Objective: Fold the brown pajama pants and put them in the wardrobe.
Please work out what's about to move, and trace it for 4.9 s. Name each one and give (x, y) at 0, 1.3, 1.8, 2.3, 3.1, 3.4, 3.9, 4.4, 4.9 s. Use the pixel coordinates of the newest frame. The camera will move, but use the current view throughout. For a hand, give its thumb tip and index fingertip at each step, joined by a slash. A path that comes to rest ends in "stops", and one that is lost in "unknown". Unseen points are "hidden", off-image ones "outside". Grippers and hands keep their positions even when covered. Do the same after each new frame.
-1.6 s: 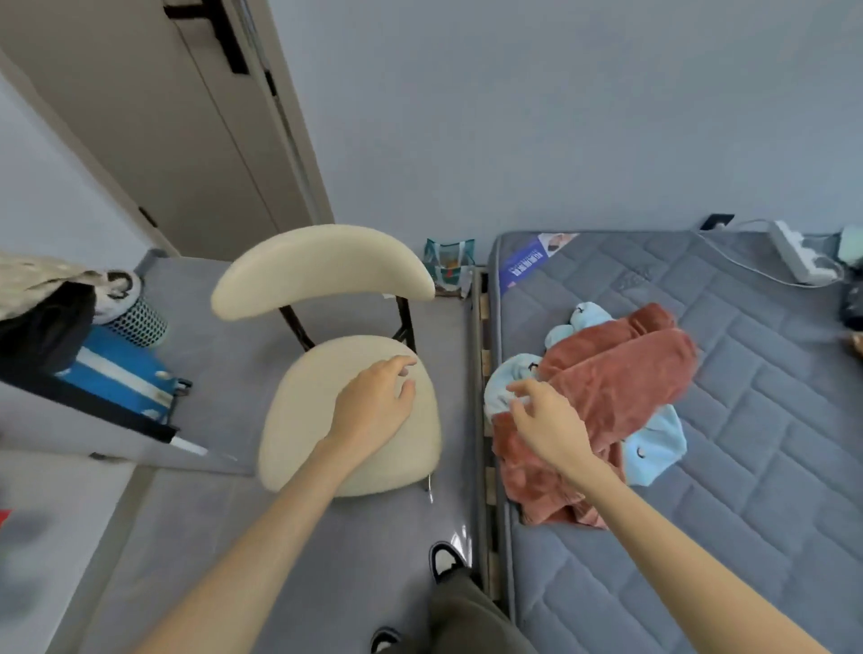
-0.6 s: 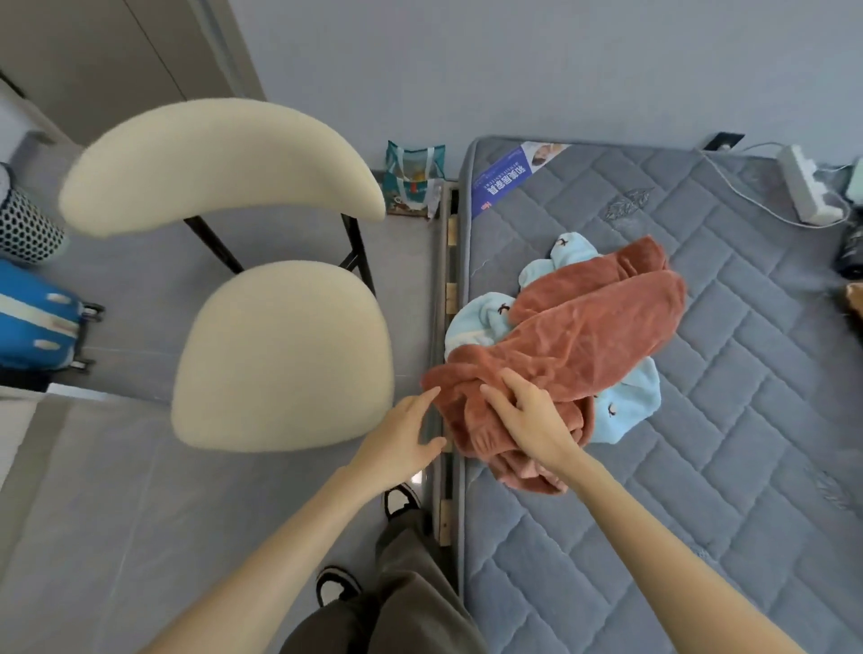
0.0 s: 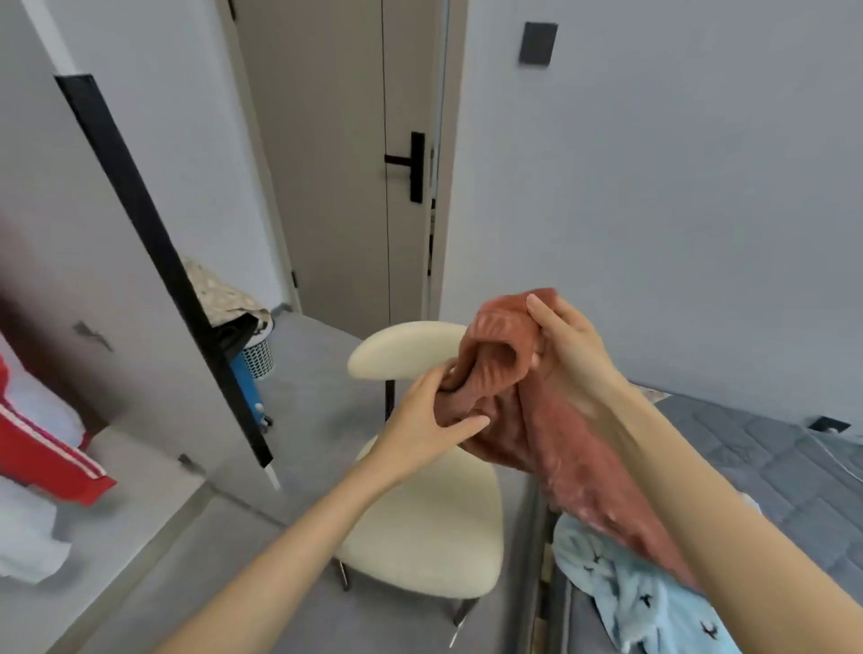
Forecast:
brown fleece pajama pants: (553, 432) outside outside outside hidden outside outside outside outside
left hand: (490, 419)/(472, 363) outside outside outside outside outside outside outside outside
right hand: (526, 298)/(516, 309) outside (32, 389)/(43, 397) (34, 355)/(65, 326) outside outside outside outside (58, 341)/(79, 348)

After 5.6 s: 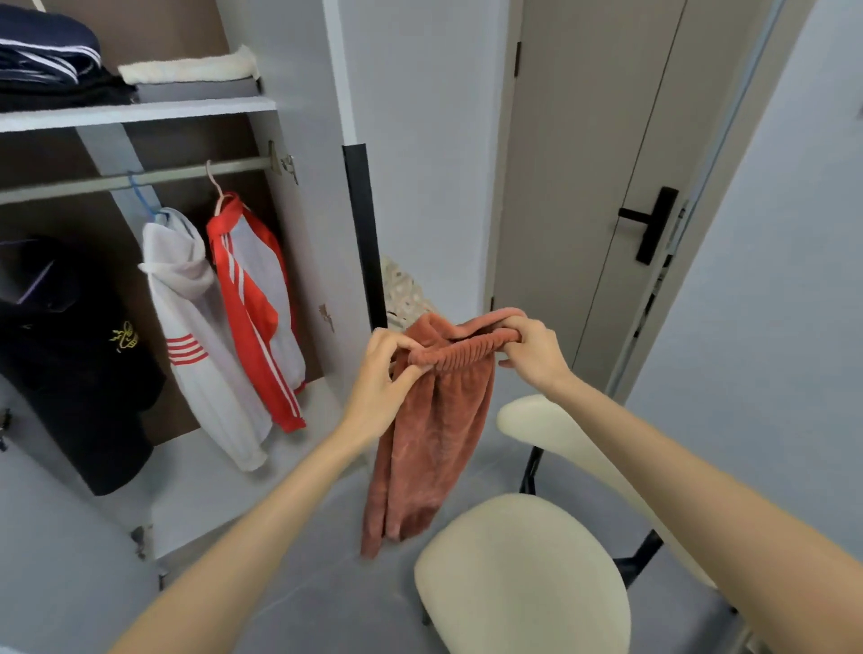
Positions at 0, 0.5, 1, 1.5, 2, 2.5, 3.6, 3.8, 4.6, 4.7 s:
brown fleece pajama pants: (434, 425) (564, 557) outside (566, 613) (535, 605) (532, 615) (527, 579) (517, 576) (514, 578) (512, 581)
left hand: (427, 363)/(423, 359) (682, 587)/(666, 577) outside outside outside/(578, 642) outside (513, 604)/(524, 601) (503, 570)/(502, 569) (542, 613)/(548, 584) (541, 619)/(547, 588)
right hand: (513, 345)/(487, 341) (762, 554)/(730, 547) outside outside outside outside (544, 583)/(559, 576) (551, 595)/(567, 579) (568, 624)/(617, 626) (567, 627)/(617, 628)

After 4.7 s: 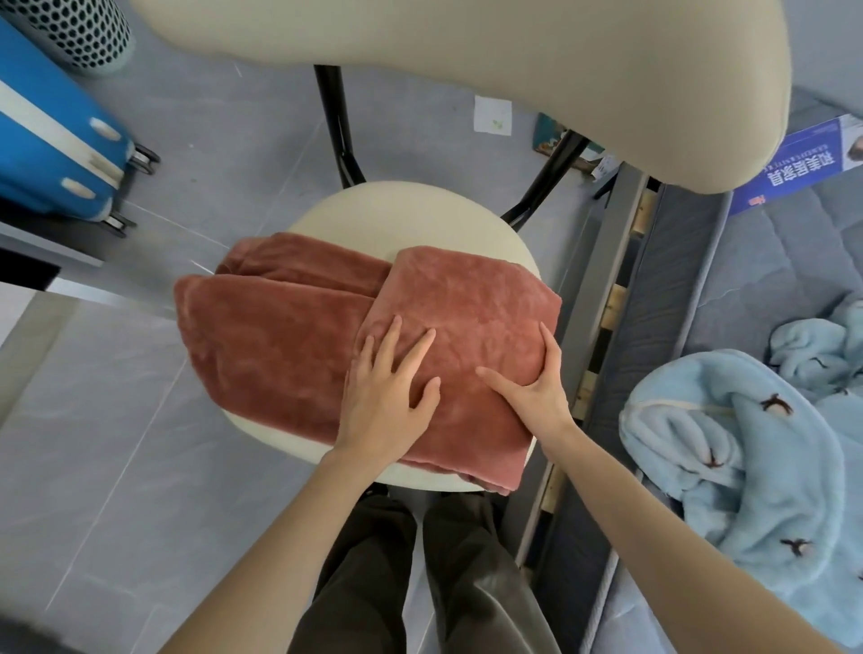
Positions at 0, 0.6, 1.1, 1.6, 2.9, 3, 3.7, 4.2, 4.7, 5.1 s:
brown fleece pajama pants: (371, 351) (521, 361) (457, 363) (430, 357) (355, 422) (295, 471) hidden hidden hidden hidden
left hand: (437, 379)/(430, 327) (455, 389)/(458, 348) (384, 336)/(369, 328) (398, 334)/(334, 299) (213, 466)/(179, 425) (42, 611)/(61, 515) unknown
right hand: (477, 366)/(539, 316) (596, 342)/(630, 250) (435, 371)/(444, 290) (417, 351)/(421, 303) (359, 424)/(395, 273) (255, 509)/(281, 293) unknown

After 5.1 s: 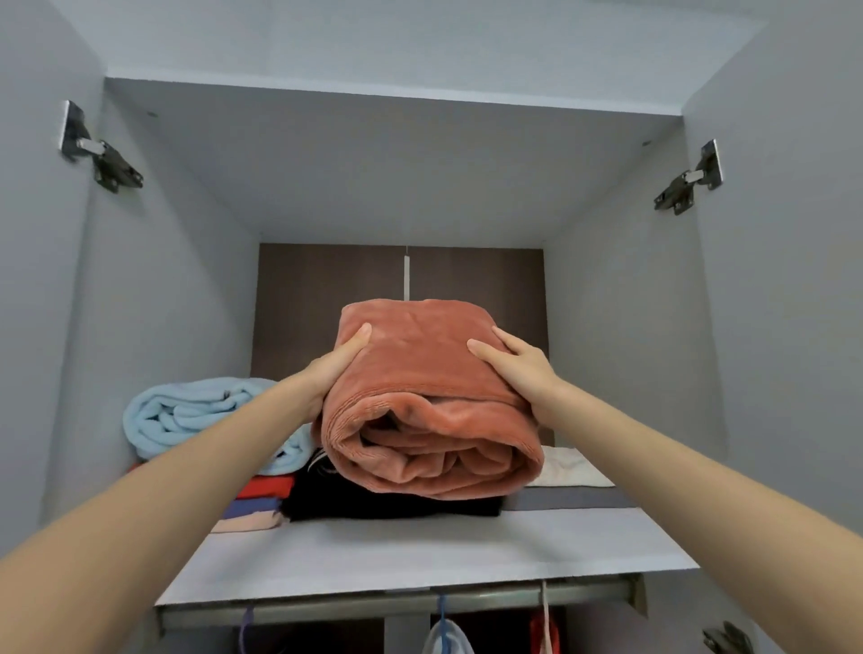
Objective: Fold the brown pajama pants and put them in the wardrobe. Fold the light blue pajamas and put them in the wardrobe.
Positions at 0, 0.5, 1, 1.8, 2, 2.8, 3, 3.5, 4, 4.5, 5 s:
brown fleece pajama pants: (425, 401) (390, 389) (395, 415) (395, 398) (395, 398) (395, 398) (395, 398) hidden hidden hidden hidden
left hand: (377, 322)/(379, 354) (354, 341)/(346, 361) (378, 359)/(384, 360) (399, 343)/(405, 332) (413, 374)/(417, 359) outside outside unknown
right hand: (467, 339)/(488, 324) (419, 345)/(432, 338) (407, 365)/(402, 362) (450, 353)/(445, 345) (466, 383)/(457, 375) outside unknown

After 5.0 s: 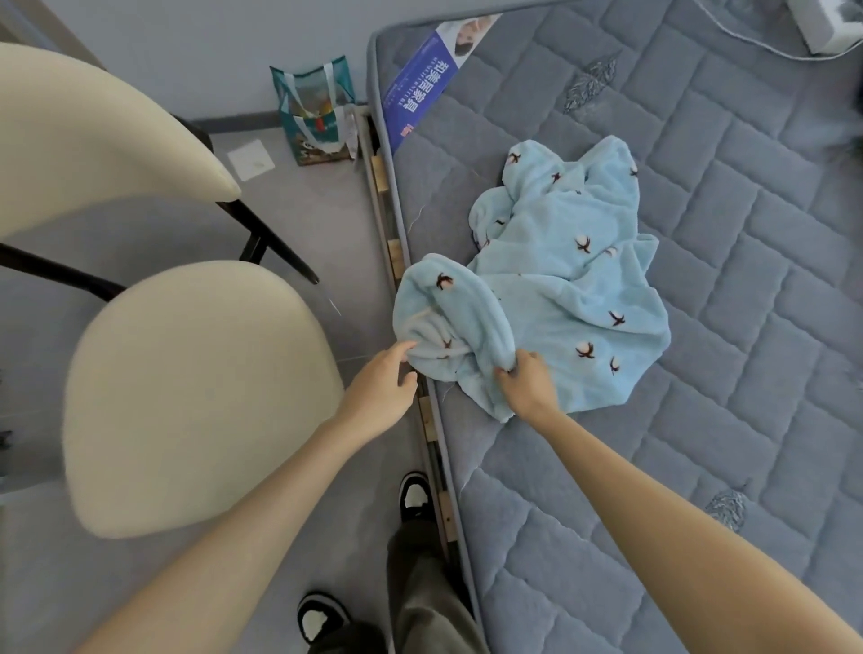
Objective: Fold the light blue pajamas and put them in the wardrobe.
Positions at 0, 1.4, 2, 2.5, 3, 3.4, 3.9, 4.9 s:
light blue patterned pajama top: (546, 283) hidden hidden outside (72, 448) (146, 465) (170, 465) (140, 459)

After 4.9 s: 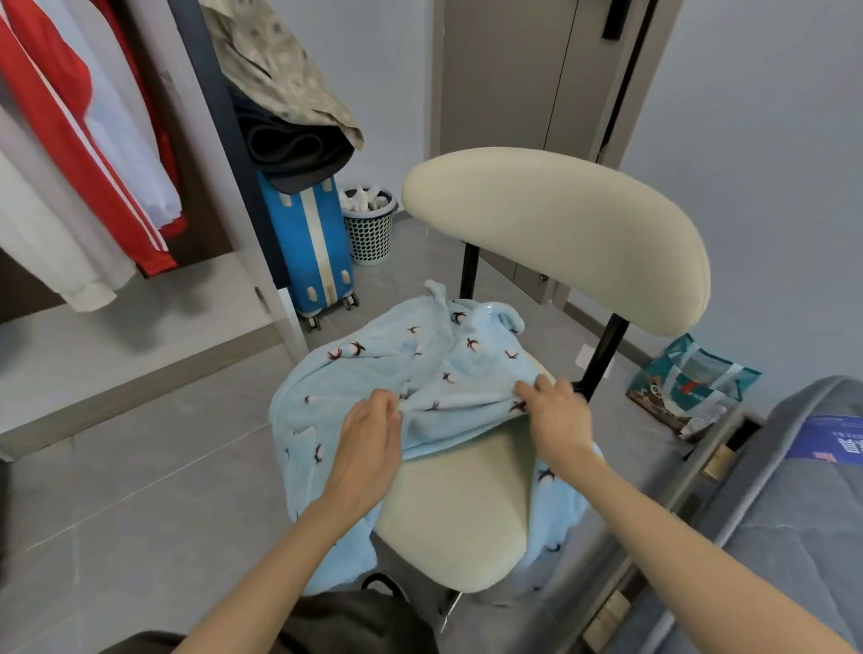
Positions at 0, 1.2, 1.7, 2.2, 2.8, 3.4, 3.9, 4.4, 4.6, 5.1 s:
light blue patterned pajama top: (411, 384) (414, 413) (409, 425) (437, 451) (439, 438) (426, 433) (436, 427) (459, 417) (470, 423) (528, 443)
left hand: (392, 406)/(396, 416) (340, 420)/(359, 391) (310, 446)/(340, 428) (426, 476)/(419, 472) (470, 455)/(473, 415) (522, 467)/(511, 419) (518, 472)/(510, 421) (533, 445)/(532, 418) (593, 435)/(596, 405) (829, 486)/(851, 414)
right hand: (542, 409)/(521, 385) (475, 446)/(478, 414) (424, 481)/(428, 477) (535, 476)/(520, 464) (557, 440)/(564, 448) (586, 450)/(546, 459) (744, 409)/(722, 405) outside outside outside

